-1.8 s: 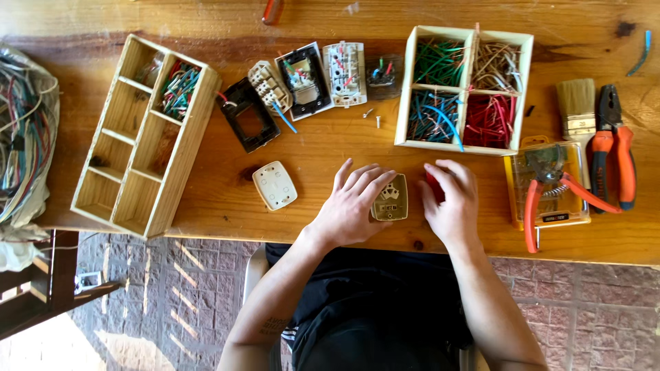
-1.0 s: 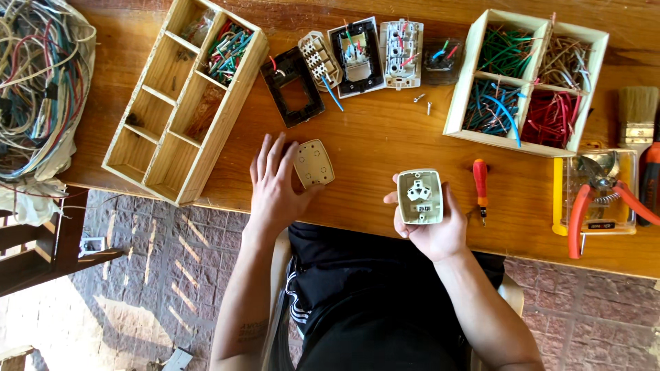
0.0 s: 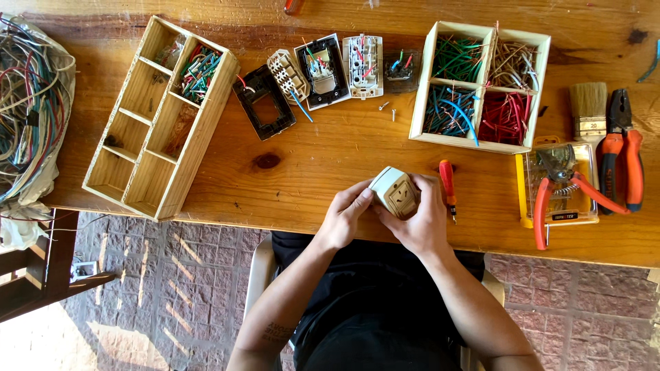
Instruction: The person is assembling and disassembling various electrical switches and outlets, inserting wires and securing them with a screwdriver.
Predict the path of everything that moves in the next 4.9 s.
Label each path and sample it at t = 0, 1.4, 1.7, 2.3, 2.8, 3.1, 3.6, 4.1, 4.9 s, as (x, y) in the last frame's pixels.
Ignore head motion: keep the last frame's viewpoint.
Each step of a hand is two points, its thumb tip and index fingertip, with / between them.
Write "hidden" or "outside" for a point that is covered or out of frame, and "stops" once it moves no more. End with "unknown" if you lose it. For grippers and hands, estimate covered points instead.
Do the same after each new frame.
small silver screw: (384, 105) (385, 104) hidden hidden hidden (405, 175) stops
left hand: (373, 188)/(390, 175) (385, 111)/(381, 105) (393, 148)/(396, 145) (397, 182)/(400, 184) (393, 184)/(407, 183) (390, 125)/(395, 120) (389, 124)/(388, 118) (395, 214)/(398, 215) (393, 216)/(395, 175)
right hand: (375, 205)/(411, 175) (386, 222)/(401, 177) (386, 224)/(403, 175) (385, 224)/(406, 175) (384, 224)/(406, 174) (382, 223)/(406, 174) (381, 229)/(407, 174) (386, 220)/(409, 174) (407, 211)/(439, 178)

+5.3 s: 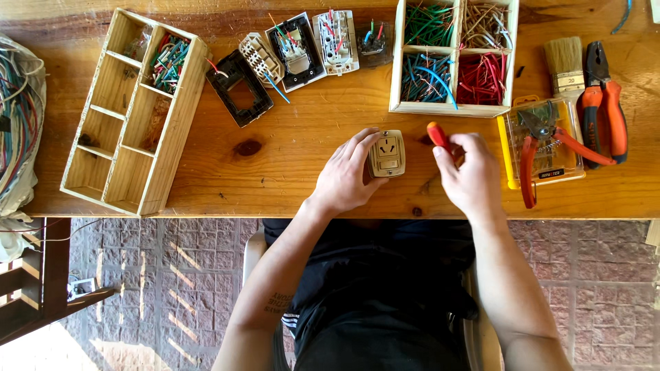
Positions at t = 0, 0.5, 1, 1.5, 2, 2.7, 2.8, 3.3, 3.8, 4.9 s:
red and orange screwdriver: (440, 139) (414, 157) (412, 159) (402, 164) (400, 170) (394, 169) (394, 172) (393, 175) (391, 178) hidden
left hand: (384, 184)/(379, 134) (383, 181)/(377, 134) (383, 182)/(377, 135) (385, 181)/(381, 139) (396, 175)/(393, 168) (394, 171)/(395, 167) (394, 177)/(396, 158) (396, 174)/(398, 157) stops
right hand: (437, 150)/(452, 140) (406, 164)/(414, 149) (403, 164)/(416, 152) (393, 164)/(409, 155) (396, 178)/(402, 154) (427, 184)/(393, 177) (404, 188)/(408, 173) (386, 174)/(411, 175) (414, 185)/(417, 192) (412, 164)/(413, 162)

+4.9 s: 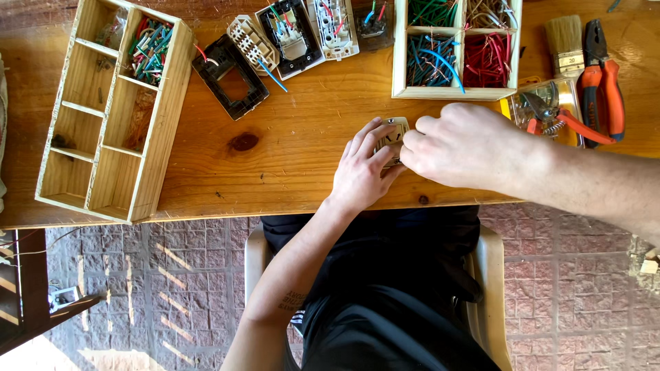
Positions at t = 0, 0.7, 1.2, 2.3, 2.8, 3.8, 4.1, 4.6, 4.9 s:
cream outlet housing: (393, 139) (394, 137) (392, 136) (398, 155) stops
left hand: (407, 164)/(401, 148) (402, 165)/(395, 150) (407, 164)/(398, 149) (405, 182)/(389, 129) stops
right hand: (424, 152)/(424, 150) (413, 156)/(412, 151) (413, 146)/(425, 146) (420, 132)/(427, 123) (397, 139)/(419, 118) (415, 131)/(429, 129) (404, 116)/(420, 120) (413, 104)/(402, 131) (438, 79)/(429, 126)

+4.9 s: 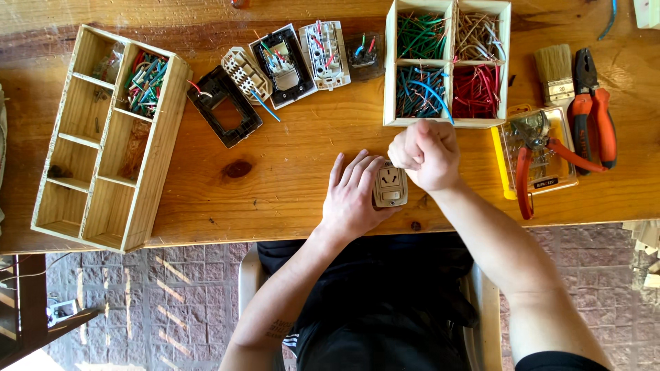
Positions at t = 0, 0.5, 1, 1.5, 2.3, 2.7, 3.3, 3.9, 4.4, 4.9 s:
cream outlet housing: (390, 184) (389, 183) (390, 185) (385, 185) (381, 194) (384, 193) (389, 183) stops
red and orange screwdriver: hidden (411, 160) (398, 165) (390, 166) hidden hidden (403, 203) (400, 205) (398, 206) (413, 196)
right hand: (423, 120)/(417, 162) (434, 153)/(412, 157) (409, 169)/(419, 163) (401, 175)/(408, 170) (396, 175)/(409, 179) (398, 166)/(412, 166) (415, 210)/(416, 197) (406, 201)/(430, 211) (407, 206)/(422, 199) (409, 203)/(432, 202)

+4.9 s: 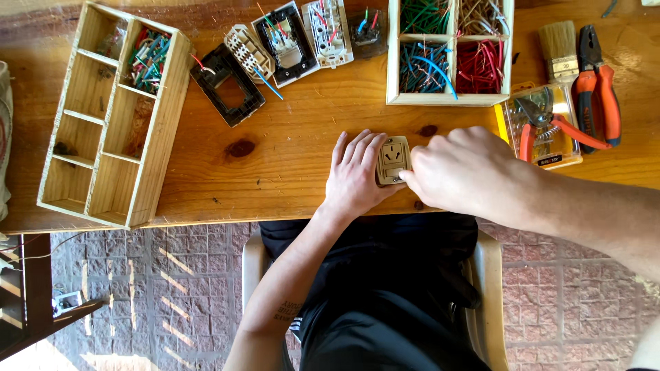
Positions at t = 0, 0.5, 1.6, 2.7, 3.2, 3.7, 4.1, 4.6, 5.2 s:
cream outlet housing: (393, 161) (330, 167) (196, 135) stops
red and orange screwdriver: (417, 169) (432, 159) (385, 151) (458, 150) (455, 158) (429, 172) (427, 174) stops
black switch frame: (228, 86) (228, 86) (236, 117) (391, 157) (391, 144) (399, 142) stops
short white wire piece: (208, 70) (208, 70) hidden (399, 150) (382, 146) (391, 147) stops
left hand: (399, 189)/(384, 133) (345, 193)/(315, 148) (264, 150)/(252, 130) (383, 156)/(388, 124) (379, 180)/(368, 139) (393, 175)/(378, 142) stops
right hand: (413, 173)/(436, 174) (434, 166)/(432, 159) (382, 152)/(384, 147) (455, 151)/(459, 142) (458, 162)/(458, 152) (428, 175)/(429, 162) (436, 175)/(427, 167) (422, 182)/(424, 169) (419, 180)/(423, 170)

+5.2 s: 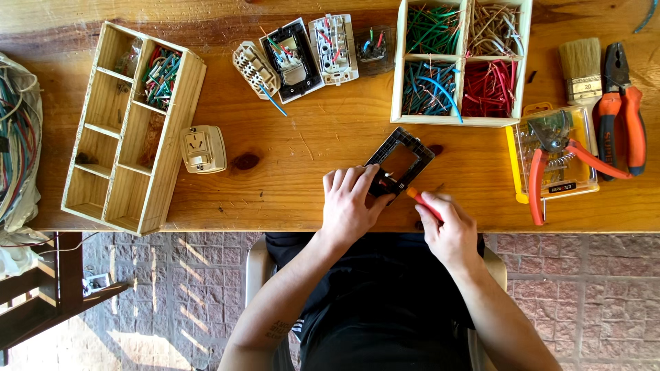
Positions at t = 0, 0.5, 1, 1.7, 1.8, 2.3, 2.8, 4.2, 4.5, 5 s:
red and orange screwdriver: (422, 201) (422, 201) (422, 202) (418, 202) (417, 202) (412, 201) (414, 200) (453, 152) stops
short white wire piece: (389, 174) (392, 173) (394, 176) (396, 176) (397, 177) (397, 180) (397, 179) (392, 176) (427, 127) (503, 20)
right hand: (417, 204)/(422, 194) (420, 205)/(424, 191) (414, 202)/(424, 184) (415, 203)/(415, 186) (410, 204)/(415, 186) (408, 203)/(414, 187) (416, 203)/(416, 187) (407, 178)/(404, 172) (390, 172)/(387, 171) (511, 29)/(516, 20)

